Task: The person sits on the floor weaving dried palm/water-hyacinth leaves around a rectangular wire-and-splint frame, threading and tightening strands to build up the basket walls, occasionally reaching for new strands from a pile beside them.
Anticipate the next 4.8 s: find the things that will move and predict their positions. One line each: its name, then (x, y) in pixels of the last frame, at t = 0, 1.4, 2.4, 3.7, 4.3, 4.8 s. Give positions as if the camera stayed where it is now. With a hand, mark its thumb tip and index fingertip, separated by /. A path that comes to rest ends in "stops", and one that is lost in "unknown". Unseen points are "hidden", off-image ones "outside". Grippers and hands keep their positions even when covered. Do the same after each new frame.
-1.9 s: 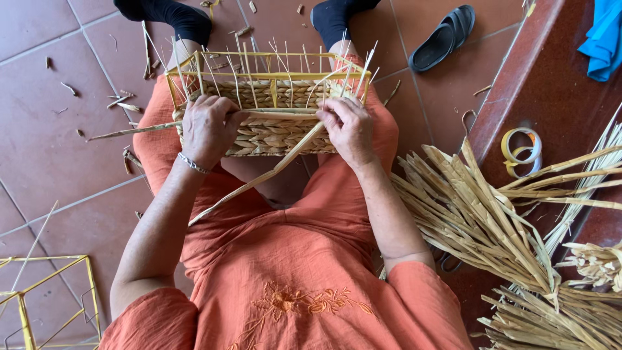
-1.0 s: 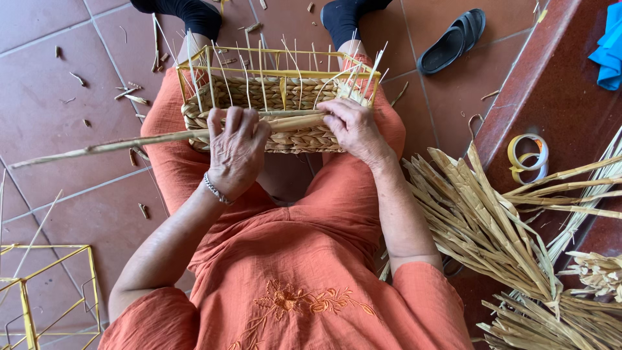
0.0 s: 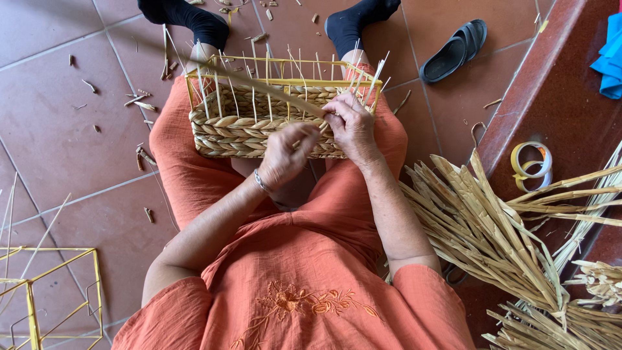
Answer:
woven basket with yellow wire frame: (280, 111) (285, 111) (282, 113) (270, 107) (263, 104) (261, 110)
black metal scissors: hidden hidden hidden (475, 254) (475, 254) (454, 248)
large fan-shaped bundle of dried leaves: (484, 231) (484, 231) (484, 231) (484, 231) (486, 220) (492, 201)
long dried water-hyacinth strand: (228, 76) (166, 144) (243, 82) (224, 159) (193, 155) (224, 167)
thin tapered dried water-hyacinth strand: hidden (220, 180) (168, 238) (191, 121) (217, 104) (163, 121)
left hand: (315, 135)/(315, 133) (284, 154)/(286, 141) (302, 122)/(298, 120) (211, 121)/(212, 121) (197, 113)/(198, 113) (223, 122)/(225, 120)
right hand: (326, 114)/(326, 109) (316, 116)/(309, 111) (317, 113)/(317, 106) (428, 193)/(426, 190) (457, 231)/(453, 228) (435, 253)/(453, 252)

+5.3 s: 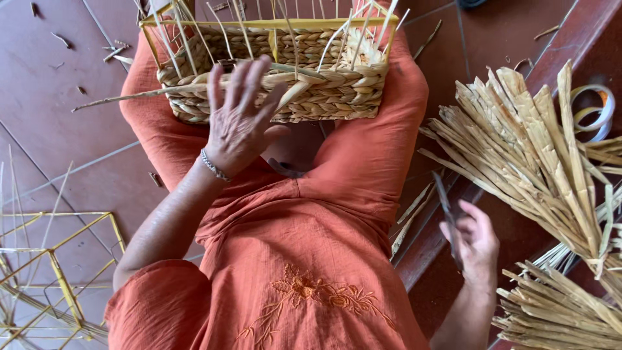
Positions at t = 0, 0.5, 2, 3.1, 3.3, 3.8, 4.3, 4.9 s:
woven basket with yellow wire frame: (275, 66) (285, 66) (290, 62) (280, 63) (281, 68) (279, 64) (284, 60) (284, 61)
black metal scissors: (449, 222) (292, 133) (292, 123) (475, 252) (483, 258) stops
long dried water-hyacinth strand: (290, 92) (137, 67) (138, 69) (129, 121) (127, 138) (110, 55) outside outside
thin tapered dried water-hyacinth strand: (165, 91) (182, 71) hidden (160, 121) (159, 138) (173, 109) (202, 140) (191, 162)
left hand: (281, 125)/(279, 85) (280, 60)/(285, 55) (290, 64)/(292, 53) (248, 91)/(249, 83) (241, 97)/(245, 85) (254, 73)/(258, 71) (301, 45)/(296, 46) (297, 34)/(299, 26)
right hand: (445, 227)/(465, 205) (339, 147)/(342, 117) (321, 128)/(329, 101) (502, 210)/(514, 206) (407, 141)/(409, 131) (298, 80)/(298, 65) (312, 58)/(317, 40) (309, 50)/(322, 29)

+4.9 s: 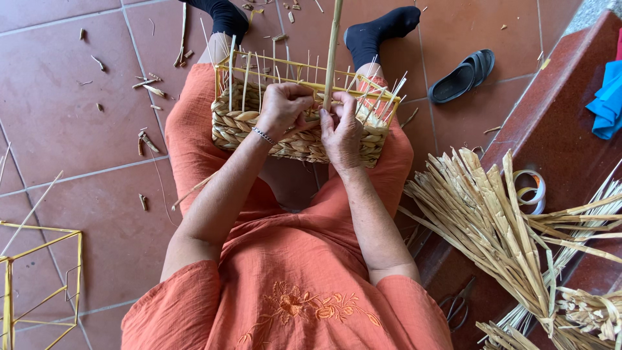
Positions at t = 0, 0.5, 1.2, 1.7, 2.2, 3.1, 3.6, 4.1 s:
long dried water-hyacinth strand: (332, 49) (405, 46) (393, 105) (368, 96) (363, 85) (330, 104) (279, 132) (242, 108)
thin tapered dried water-hyacinth strand: (202, 183) (235, 172) (278, 158) (305, 131) (302, 133) (289, 146) (266, 171) (260, 173)
left hand: (314, 96)/(316, 90) (303, 97)/(317, 84) (302, 98)/(308, 86) (297, 122)/(296, 112) (290, 119)/(285, 120) (284, 123)/(280, 121) (269, 144)/(259, 131) (220, 125)/(218, 125)
right hand: (322, 109)/(336, 95) (316, 113)/(315, 108) (327, 111)/(327, 93) (328, 110)/(328, 99) (313, 89)/(318, 88) (329, 118)/(320, 108) (336, 120)/(328, 105) (327, 123)/(326, 113)

